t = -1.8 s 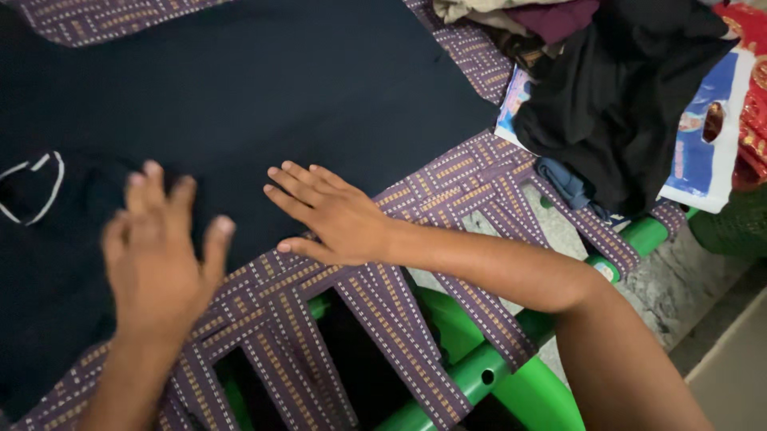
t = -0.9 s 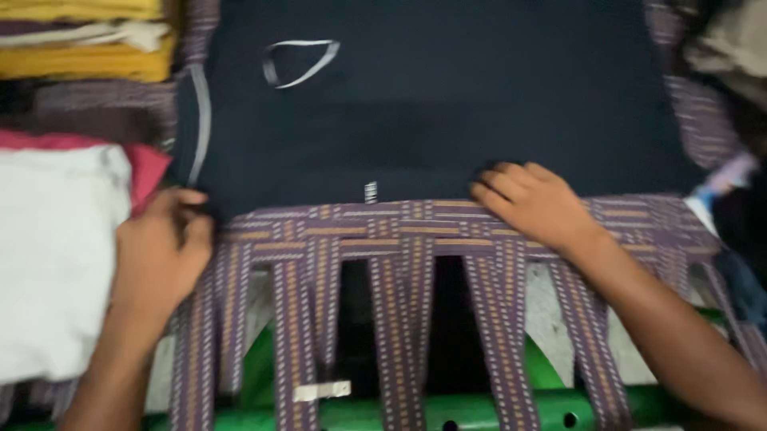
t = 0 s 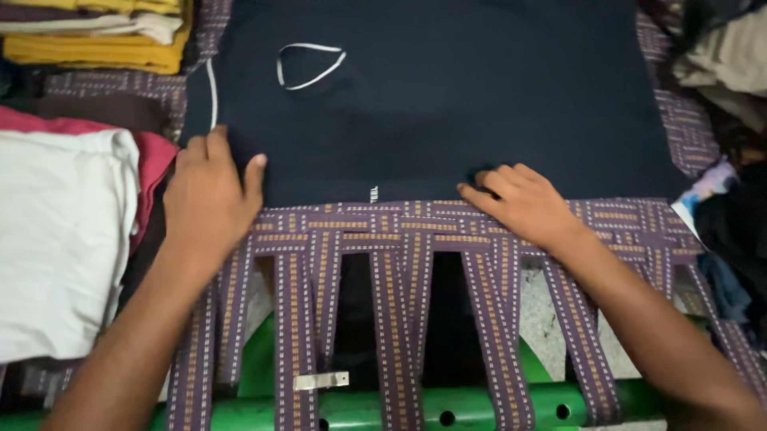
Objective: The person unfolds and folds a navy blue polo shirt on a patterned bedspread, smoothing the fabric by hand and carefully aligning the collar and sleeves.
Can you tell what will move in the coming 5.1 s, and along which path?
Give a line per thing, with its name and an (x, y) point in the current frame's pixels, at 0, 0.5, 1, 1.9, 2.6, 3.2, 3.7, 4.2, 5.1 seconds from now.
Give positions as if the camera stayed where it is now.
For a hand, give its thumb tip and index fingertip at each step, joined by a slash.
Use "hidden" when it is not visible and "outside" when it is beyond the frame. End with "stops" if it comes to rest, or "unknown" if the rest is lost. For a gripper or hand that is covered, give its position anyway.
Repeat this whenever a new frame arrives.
navy blue polo shirt: (431, 102) (425, 97) (437, 87) (442, 95) (464, 102) (457, 99) (428, 89) (415, 91) (446, 83)
left hand: (254, 158)/(220, 136) (262, 102)/(247, 87) (363, 208)/(368, 168) (355, 216)/(358, 175) (346, 216)/(347, 176) (349, 214)/(351, 174) (337, 197)/(320, 142) (245, 151)/(220, 107) (272, 137)/(237, 133)
right hand: (487, 204)/(462, 188) (483, 201)/(460, 186) (465, 194)/(470, 149) (665, 150)/(703, 121) (706, 171)/(720, 171) (694, 198)/(717, 173) (536, 198)/(549, 144) (456, 130)/(479, 74) (344, 45)/(372, 30)

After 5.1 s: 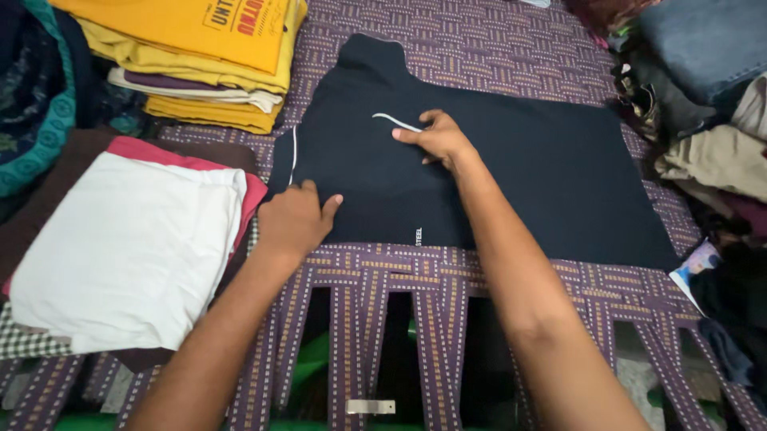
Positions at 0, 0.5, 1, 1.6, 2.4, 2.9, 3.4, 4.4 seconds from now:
navy blue polo shirt: (479, 168) (476, 172) (467, 171) (460, 175) (459, 173) (462, 171) (466, 174) (449, 180)
left hand: (338, 199)/(309, 194) (368, 228)/(367, 187) (365, 231)/(351, 187) (359, 210)/(345, 174) (329, 212)/(309, 173) (367, 213)/(368, 180) (370, 220)/(342, 176) (361, 55)/(341, 50)
right hand: (397, 133)/(417, 124) (407, 128)/(402, 120) (361, 166)/(351, 133) (394, 145)/(390, 127) (383, 252)/(380, 237) (373, 263)/(375, 212) (505, 201)/(505, 169) (584, 101)/(587, 97)

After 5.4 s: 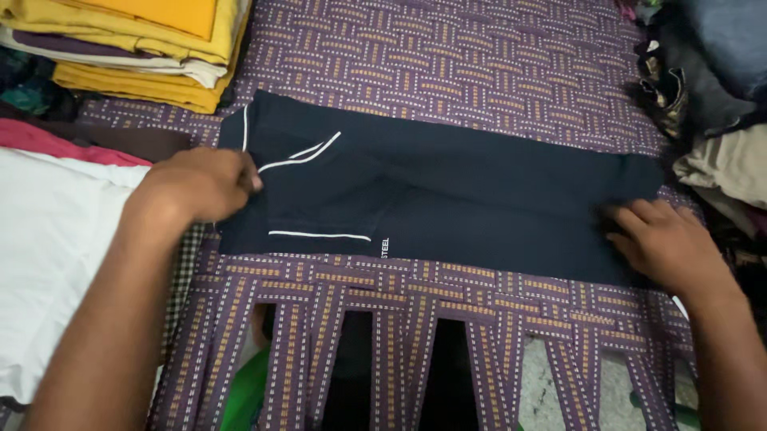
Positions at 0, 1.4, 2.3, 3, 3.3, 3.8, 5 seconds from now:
navy blue polo shirt: (437, 198) (433, 202) (445, 211) (452, 199) (447, 199) (452, 197) (441, 205)
left hand: (255, 194)/(246, 180) (276, 124)/(269, 129) (383, 157)/(379, 149) (329, 143)/(317, 118) (390, 185)/(377, 150) (370, 153)/(339, 108) (425, 203)/(404, 158)
right hand: (613, 239)/(612, 217) (661, 163)/(660, 151) (423, 188)/(437, 148) (602, 173)/(638, 141) (519, 180)/(534, 154) (518, 179)/(533, 153) (658, 205)/(706, 214)

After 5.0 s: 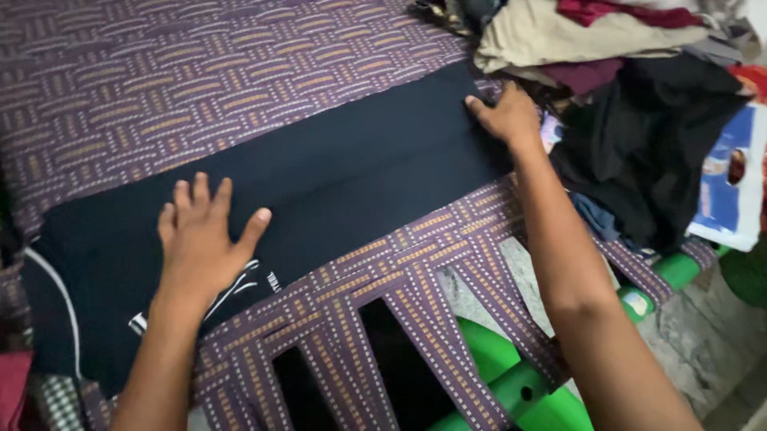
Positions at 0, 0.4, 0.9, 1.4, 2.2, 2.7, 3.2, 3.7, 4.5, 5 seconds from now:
navy blue polo shirt: (294, 204) (294, 195) (290, 195) (230, 230) (206, 229) (204, 234) (209, 227) (214, 235) (226, 236) (216, 236)
left hand: (266, 216)/(222, 184) (269, 217)/(240, 183) (268, 217)/(240, 181) (250, 170)/(249, 160) (263, 111)/(248, 91) (279, 123)/(265, 151) (268, 116)/(242, 109) (316, 134)/(298, 110) (316, 149)/(282, 122) (339, 184)/(296, 147)
right hand: (467, 101)/(503, 89) (462, 110)/(493, 105) (455, 93)/(474, 65) (299, 169)/(309, 123) (321, 194)/(315, 136) (310, 226)/(321, 219) (306, 227)/(315, 220) (326, 154)/(338, 117) (366, 124)/(396, 143) (322, 156)/(319, 120)

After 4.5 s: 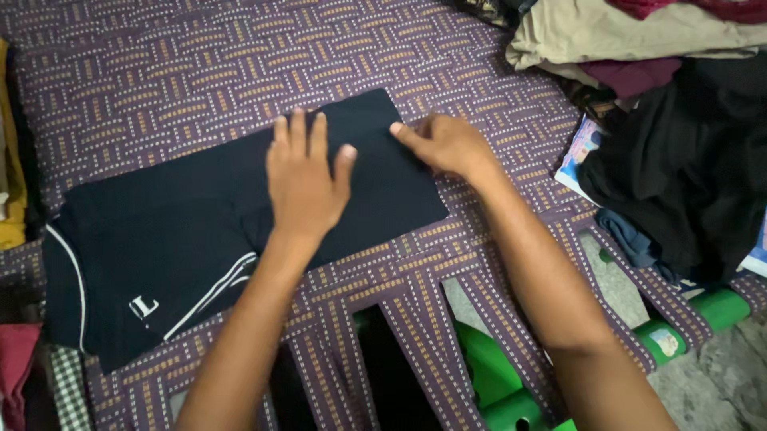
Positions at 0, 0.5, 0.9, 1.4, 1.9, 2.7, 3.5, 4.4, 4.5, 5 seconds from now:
navy blue polo shirt: (246, 227) (237, 226) (242, 223) (295, 193) (318, 212) (279, 209) (296, 204) (278, 211) (284, 216) (292, 211)
left hand: (340, 147)/(309, 118) (361, 184)/(321, 144) (350, 188)/(301, 152) (354, 183)/(336, 150) (244, 130)/(280, 131) (202, 184)/(162, 177) (265, 184)/(227, 157) (170, 186)/(148, 168) (164, 180)/(151, 164) (240, 146)/(224, 129)
right hand: (393, 124)/(425, 146) (346, 154)/(348, 118) (393, 121)/(421, 119) (420, 122)/(427, 96) (293, 140)/(316, 95) (274, 202)/(288, 148) (309, 133)/(333, 97) (311, 282)/(309, 208) (313, 288)/(311, 209) (318, 277)/(313, 199)

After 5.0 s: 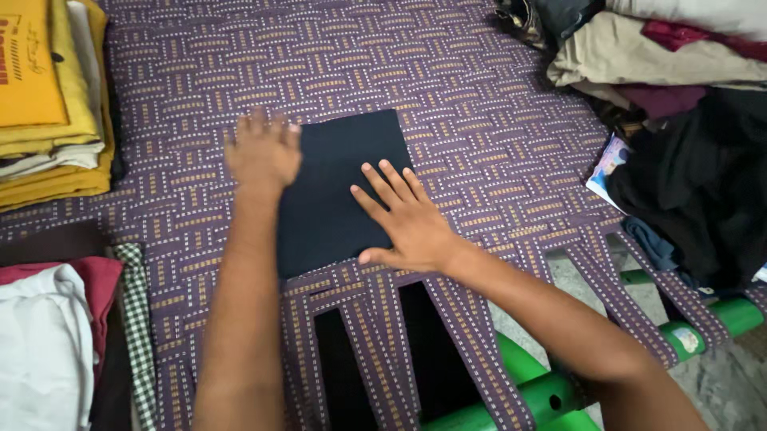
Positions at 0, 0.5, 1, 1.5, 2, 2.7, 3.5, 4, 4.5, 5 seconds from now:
navy blue polo shirt: (336, 192) (333, 188) (433, 144) (363, 177) (367, 184) (366, 180) (367, 185) stops
left hand: (292, 130)/(277, 115) (299, 162)/(268, 155) (342, 99)/(420, 100) (265, 154)/(251, 156) (394, 181)/(370, 137) (411, 197)/(360, 149) (406, 200)/(354, 152) stops
right hand: (360, 250)/(361, 179) (372, 163)/(379, 162) (398, 91)/(407, 37) (259, 229)/(260, 207) (417, 111)/(411, 97) (420, 123)/(424, 113) (372, 164)/(375, 121) (369, 91)/(388, 97) (379, 73)/(398, 85) (380, 112)/(402, 82)

